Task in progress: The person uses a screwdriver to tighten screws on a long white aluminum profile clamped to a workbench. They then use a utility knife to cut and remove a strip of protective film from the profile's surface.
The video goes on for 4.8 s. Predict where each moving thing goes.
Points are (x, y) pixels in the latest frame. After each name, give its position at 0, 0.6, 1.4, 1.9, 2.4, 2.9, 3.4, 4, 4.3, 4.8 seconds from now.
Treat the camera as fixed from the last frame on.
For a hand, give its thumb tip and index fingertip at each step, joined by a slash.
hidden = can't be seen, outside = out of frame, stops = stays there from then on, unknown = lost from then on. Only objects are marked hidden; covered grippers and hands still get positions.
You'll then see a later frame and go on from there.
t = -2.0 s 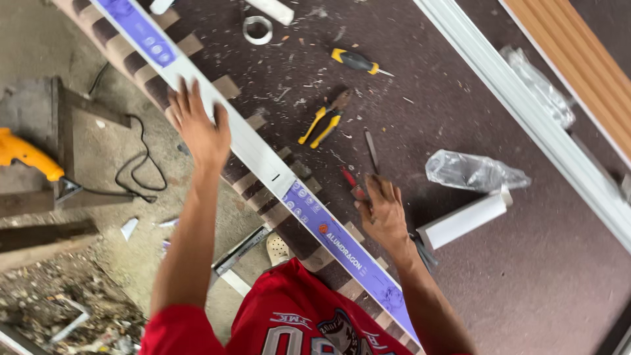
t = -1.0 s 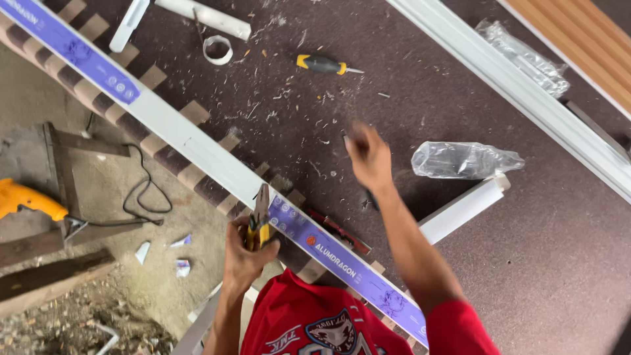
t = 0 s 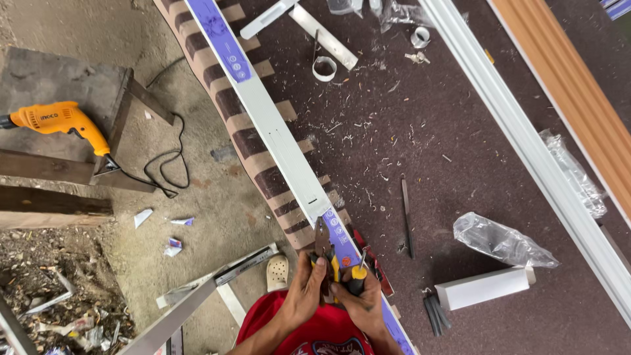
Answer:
yellow-handled pliers: (323, 251) (329, 317) (333, 260) (337, 259) (336, 259) (333, 257) (333, 256) (336, 256) stops
yellow and black screwdriver: (357, 278) (362, 302) (397, 276) (397, 275) (395, 275) (390, 270) (401, 123) (385, 175) (398, 251) (392, 262)
left hand: (320, 262)/(324, 249) (323, 304)/(321, 282) (323, 253)/(317, 247) (327, 254)/(319, 249) (325, 253)/(316, 252) (328, 253)/(318, 253) stops
right hand: (335, 286)/(342, 283) (339, 317)/(338, 293) (364, 268)/(371, 260) (363, 268)/(371, 261) (363, 266)/(370, 261) (361, 265)/(368, 258) (361, 145)/(395, 53) (352, 193)/(355, 148) (366, 249)/(375, 229) (362, 256)/(371, 241)

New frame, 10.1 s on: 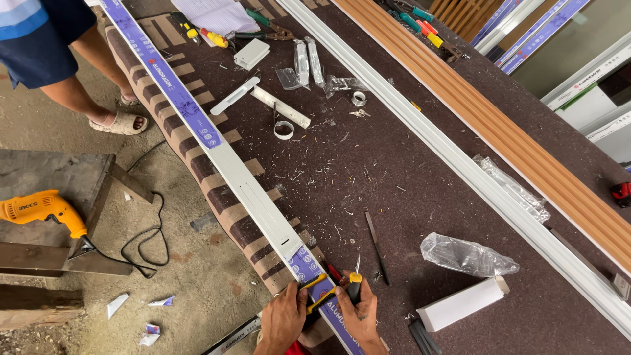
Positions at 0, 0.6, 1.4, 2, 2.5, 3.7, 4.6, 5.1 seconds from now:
yellow-handled pliers: (314, 293) (314, 292) (314, 292) (315, 293) (316, 293) (297, 270) (294, 258) (293, 257)
yellow and black screwdriver: (355, 285) (355, 284) (354, 284) (355, 284) (356, 284) (351, 286) (299, 245) (298, 245)
left hand: (305, 289)/(297, 294) (305, 288)/(297, 292) (305, 288)/(297, 294) (306, 289)/(297, 294) (307, 289)/(298, 293) (287, 270)/(281, 273) (291, 255)/(281, 275) (290, 255)/(279, 271)
right hand: (338, 288)/(344, 273) (338, 286)/(344, 273) (338, 287)/(343, 274) (339, 287)/(344, 274) (340, 288)/(345, 274) (338, 294)/(349, 274) (304, 255)/(302, 239) (302, 253)/(303, 239)

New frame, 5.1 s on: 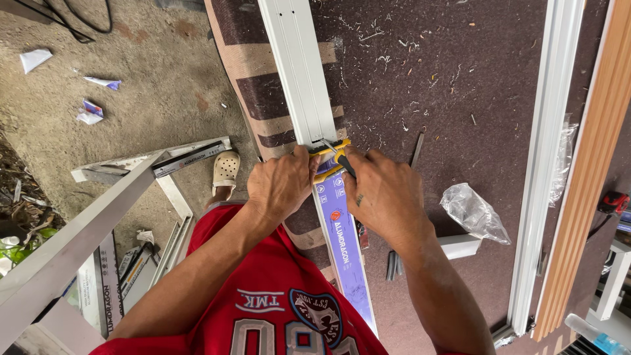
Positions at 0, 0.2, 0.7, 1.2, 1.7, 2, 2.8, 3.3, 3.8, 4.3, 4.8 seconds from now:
right hand: (347, 177)/(353, 153) (349, 175)/(352, 151) (338, 175)/(343, 160) (336, 179)/(344, 158) (339, 173)/(345, 162) (336, 170)/(341, 160) (332, 176)/(339, 153) (342, 166)/(346, 151) (340, 168)/(343, 148) (337, 170)/(344, 147) (338, 169)/(344, 154)

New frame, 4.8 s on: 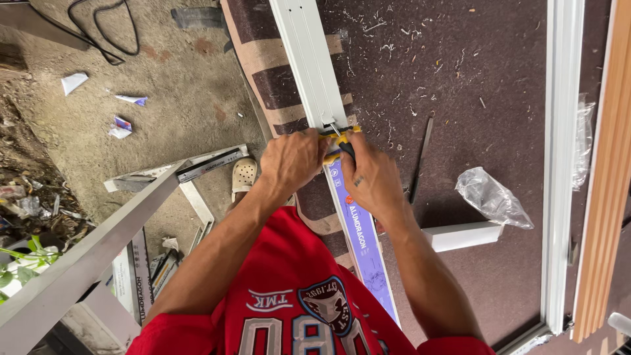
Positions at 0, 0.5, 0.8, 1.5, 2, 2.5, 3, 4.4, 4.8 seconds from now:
yellow and black screwdriver: (345, 145) (344, 143) (347, 144) (345, 153) (345, 147) (343, 139) stops
right hand: (344, 154)/(349, 140) (346, 151)/(349, 138) (344, 155)/(349, 133) (342, 154)/(348, 134) (342, 154)/(349, 133) (344, 145)/(348, 130) (344, 145)/(348, 133) (341, 139)/(347, 127) (340, 143)/(345, 127)

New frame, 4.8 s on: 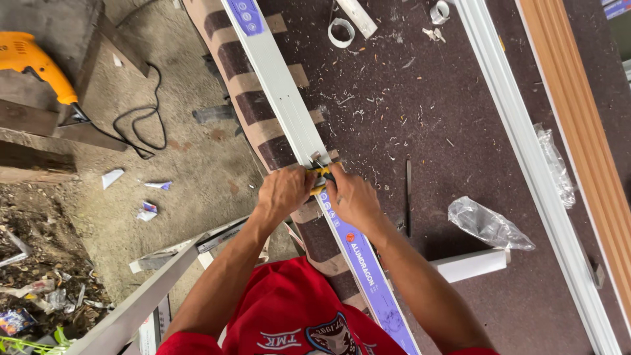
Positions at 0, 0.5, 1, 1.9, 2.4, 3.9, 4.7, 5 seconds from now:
yellow-handled pliers: (315, 181) (317, 178) (316, 178) (316, 174) (313, 171) (312, 167) (313, 163) (310, 162)
yellow and black screwdriver: (327, 176) (327, 175) (330, 176) (328, 170) (326, 170) (326, 161) (328, 166) (324, 156)
left hand: (314, 173)/(299, 183) (314, 169)/(300, 179) (314, 169)/(300, 177) (314, 167)/(299, 175) (312, 164)/(297, 172) (310, 159)/(296, 171) (309, 157)/(294, 168) (310, 155)/(292, 165)
right hand: (328, 181)/(331, 169) (326, 181)/(330, 164) (328, 179)/(332, 165) (326, 174)/(330, 163) (326, 175)/(329, 163) (326, 164)/(331, 159) (324, 171)/(329, 159) (325, 163)/(330, 154)

